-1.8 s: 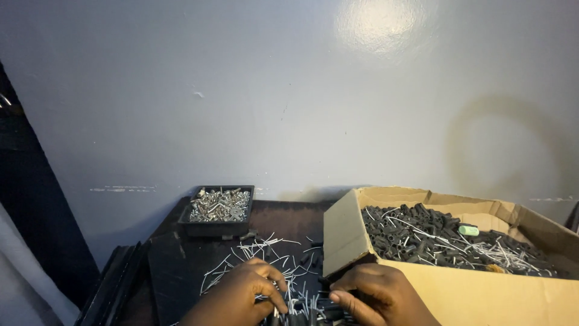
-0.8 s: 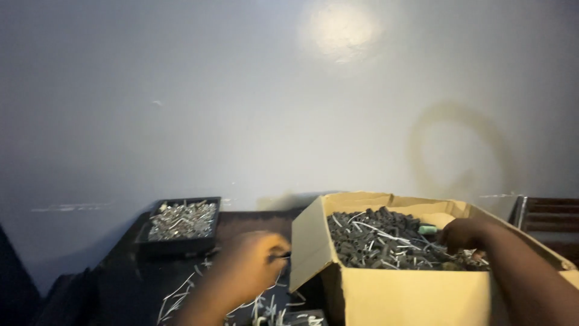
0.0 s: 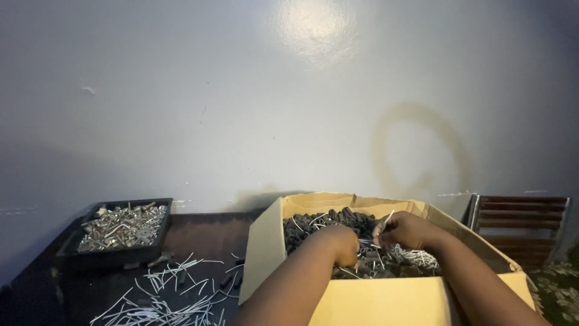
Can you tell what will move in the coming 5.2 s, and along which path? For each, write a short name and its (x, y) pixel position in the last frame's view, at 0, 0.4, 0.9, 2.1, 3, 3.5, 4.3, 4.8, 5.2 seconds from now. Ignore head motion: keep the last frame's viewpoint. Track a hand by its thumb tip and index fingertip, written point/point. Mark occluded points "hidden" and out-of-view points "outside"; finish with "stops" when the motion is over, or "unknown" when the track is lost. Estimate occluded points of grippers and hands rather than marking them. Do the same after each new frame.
short black sleeve: hidden hidden (355, 221) (348, 211) (350, 217) (351, 220) (351, 211) (350, 208) (359, 211)
short white wire: (386, 221) (379, 207) (379, 205) (364, 205) (362, 216) (363, 219) (364, 207) stops
short white wire: hidden hidden hidden hidden hidden (372, 235) (371, 199) (367, 198) (370, 204)
left hand: (358, 266)/(350, 255) (365, 250)/(357, 236) (360, 233)/(354, 240) (349, 214)/(351, 208) (355, 219)/(352, 223) (352, 219)/(351, 223) (354, 217)/(355, 216) (355, 212)/(355, 208) (360, 215)/(363, 207)
right hand: (379, 239)/(375, 241) (370, 227)/(374, 205) (377, 212)/(378, 213) (377, 208)/(375, 200) (401, 259)/(385, 247) (380, 238)/(377, 238) (382, 191)/(385, 191) (380, 192)/(385, 195) (369, 212)/(370, 209)

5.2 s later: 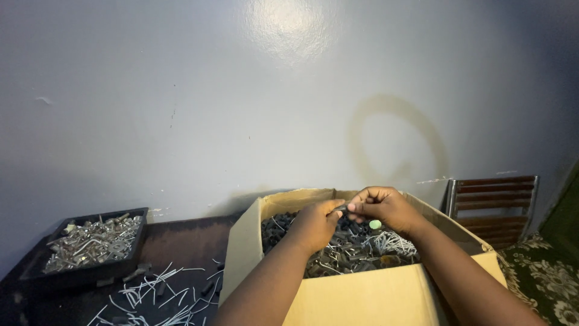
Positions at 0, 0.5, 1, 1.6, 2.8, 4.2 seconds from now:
short white wire: hidden hidden hidden (345, 213) (358, 203) (359, 203)
left hand: (340, 212)/(343, 203) (329, 214)/(332, 218) (329, 215)/(331, 226) (320, 210)/(323, 218) (323, 215)/(326, 221) (333, 220)/(331, 229)
right hand: (349, 208)/(351, 205) (360, 196)/(359, 202) (376, 256)/(369, 251) (355, 209)/(354, 198) (357, 208)/(353, 197) (352, 205)/(356, 191)

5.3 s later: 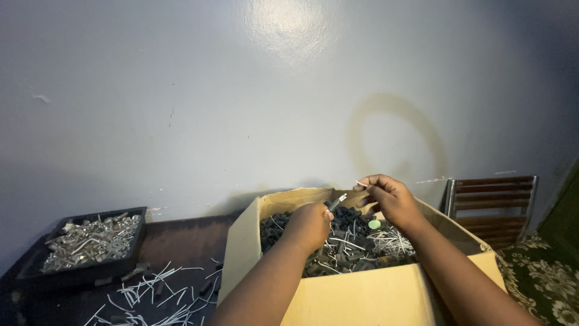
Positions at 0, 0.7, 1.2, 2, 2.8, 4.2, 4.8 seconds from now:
short white wire: (342, 197) (340, 201) (339, 206) (334, 198) (342, 209) (339, 205) hidden
short white wire: (344, 198) (342, 203) (341, 208) (335, 200) (344, 212) (340, 208) hidden
short white wire: hidden hidden (338, 221) (343, 196) (346, 211) (351, 198) hidden
left hand: (328, 216)/(329, 219) (328, 221)/(327, 222) (327, 224)/(324, 225) (317, 214)/(315, 216) (320, 221)/(321, 218) (321, 221)/(314, 223) unknown
right hand: (364, 191)/(357, 186) (362, 244)/(357, 236) (354, 224)/(351, 228) (354, 196)/(355, 194) (353, 215)/(353, 215) (370, 183)/(360, 194) (349, 197)/(354, 218)

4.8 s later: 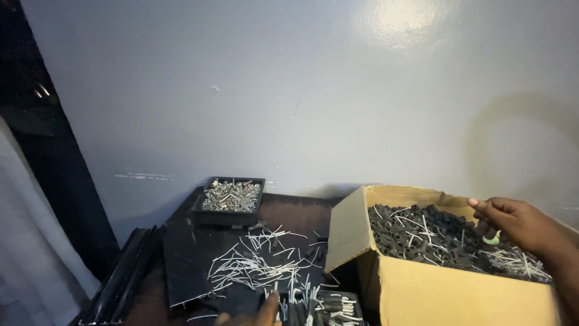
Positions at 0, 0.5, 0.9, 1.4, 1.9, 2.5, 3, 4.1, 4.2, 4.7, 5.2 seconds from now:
right hand: (473, 201)/(474, 225) (494, 269)/(478, 259) (495, 263)/(488, 264) (479, 225)/(469, 224) (475, 224)/(473, 203) (464, 238)/(454, 236) (455, 240)/(448, 234) (496, 282)/(494, 276) (496, 278)/(493, 274) (478, 208)/(471, 212) (479, 207)/(475, 210)

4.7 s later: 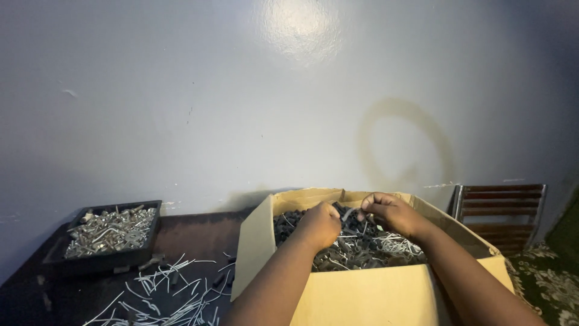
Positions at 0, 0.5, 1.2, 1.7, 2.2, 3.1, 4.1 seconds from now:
short white wire: hidden hidden hidden hidden (357, 220) (364, 197) (356, 200)
left hand: (341, 224)/(340, 223) (340, 220)/(337, 208) (344, 218)/(336, 223) (342, 225)/(337, 233) (335, 213)/(339, 209) (344, 215)/(348, 208) (345, 219)/(349, 219)
right hand: (364, 204)/(360, 208) (365, 204)/(362, 206) (398, 224)/(396, 217) (403, 230)/(403, 227) (372, 212)/(368, 202) (382, 184)/(385, 180) (379, 188)/(368, 184)

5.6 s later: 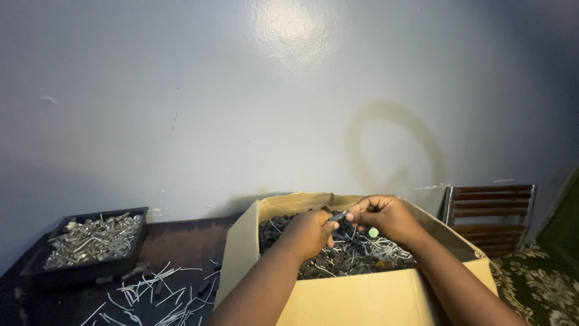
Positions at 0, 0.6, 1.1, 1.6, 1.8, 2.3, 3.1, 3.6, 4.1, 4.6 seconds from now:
short black sleeve: (337, 217) (336, 228) (338, 228) (336, 230) (336, 228) (331, 221) (329, 220) (329, 218) (331, 221) (329, 216)
left hand: (336, 226)/(334, 234) (331, 235)/(331, 250) (329, 239)/(332, 250) (327, 237)/(329, 248) (326, 235)/(328, 245) (322, 228)/(323, 236) (320, 228)/(322, 235) (319, 226)/(321, 232) (322, 230)/(323, 238) (320, 222)/(323, 230)
right hand: (348, 219)/(350, 213) (367, 265)/(358, 257) (361, 266)/(359, 256) (370, 270)/(365, 259) (362, 250)/(360, 247) (357, 202)/(351, 197) (375, 264)/(371, 257) (365, 241)/(369, 248) (377, 272)/(371, 259) (362, 225)/(357, 217)

